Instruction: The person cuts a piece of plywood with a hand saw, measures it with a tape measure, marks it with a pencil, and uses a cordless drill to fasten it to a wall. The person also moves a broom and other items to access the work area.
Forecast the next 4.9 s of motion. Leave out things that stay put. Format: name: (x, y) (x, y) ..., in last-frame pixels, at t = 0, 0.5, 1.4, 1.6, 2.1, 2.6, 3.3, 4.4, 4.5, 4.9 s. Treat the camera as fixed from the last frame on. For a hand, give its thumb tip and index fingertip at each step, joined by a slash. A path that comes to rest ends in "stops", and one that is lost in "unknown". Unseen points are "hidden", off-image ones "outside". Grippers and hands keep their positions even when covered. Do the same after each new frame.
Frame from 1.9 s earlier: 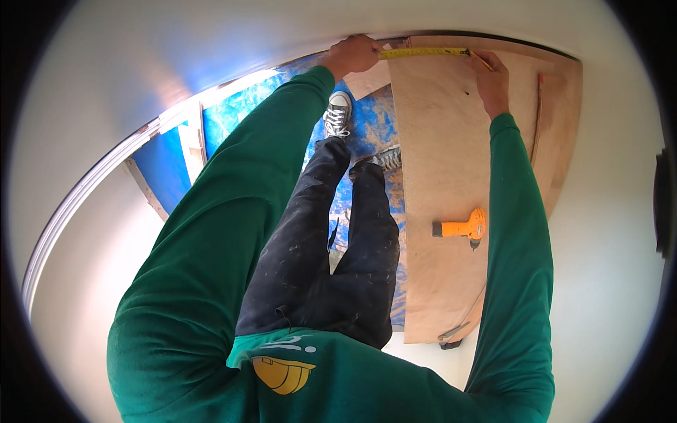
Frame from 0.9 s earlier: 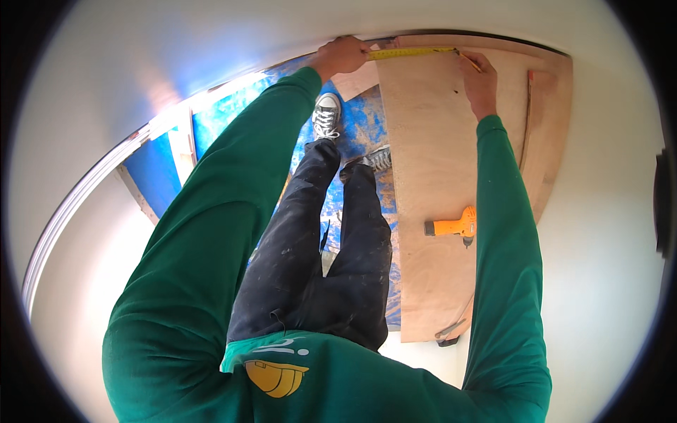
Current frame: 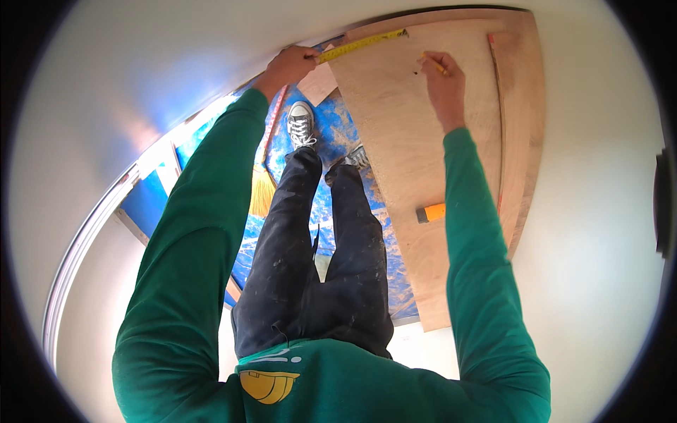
red tape measure: (313, 58) (278, 179) (292, 151) (330, 186) (381, 225) (415, 251) (423, 244) (404, 248) hidden hidden
yellow pencil: (436, 65) (384, 223) (372, 272) hidden hidden hidden hidden hidden hidden hidden
left hand: (315, 61)/(318, 57) (296, 190)/(296, 189) (373, 243)/(361, 234) (401, 285)/(391, 280) (410, 343)/(409, 330) (439, 328)/(442, 314) (449, 325)/(448, 310) (434, 326)/(431, 315) (424, 325)/(418, 318) (418, 327)/(417, 315)
right hand: (423, 61)/(423, 58) (392, 234)/(389, 233) (405, 321)/(400, 316) (393, 334)/(386, 331) (383, 353)/(381, 352) (368, 349)/(365, 349) (384, 358)/(383, 357) (385, 358)/(382, 355) (385, 356)/(382, 354) (389, 353)/(386, 350)

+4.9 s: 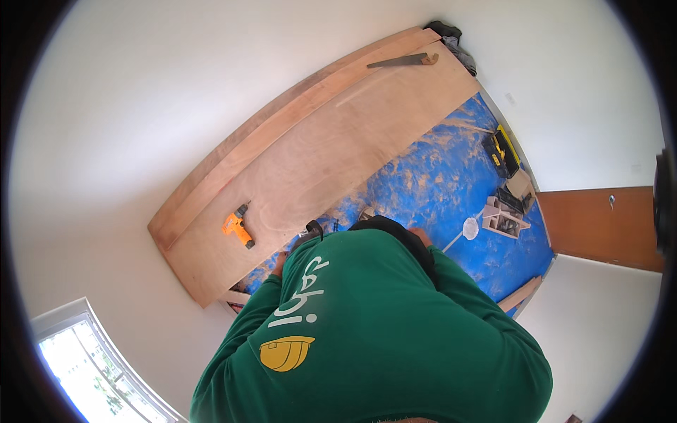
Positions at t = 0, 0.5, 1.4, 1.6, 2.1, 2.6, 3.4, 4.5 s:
yellow pencil: hidden hidden (319, 179) (301, 164) stops
orange cordless drill: (236, 225) (236, 225) (236, 225) (236, 225) (236, 225) (236, 225) (197, 301) (193, 284)
left hand: (295, 249)/(292, 249) (294, 250)/(291, 251) (267, 203)/(258, 195) (262, 206)/(250, 202) (328, 332)/(334, 337) (238, 324)/(237, 325) (186, 320)/(186, 307) (183, 292)/(182, 287)
right hand: (403, 230)/(402, 233) (407, 232)/(407, 234) (308, 185)/(313, 183) (295, 186)/(300, 179) (287, 247)/(293, 236) (230, 248)/(237, 229) (194, 316)/(195, 311) (184, 298)/(185, 297)

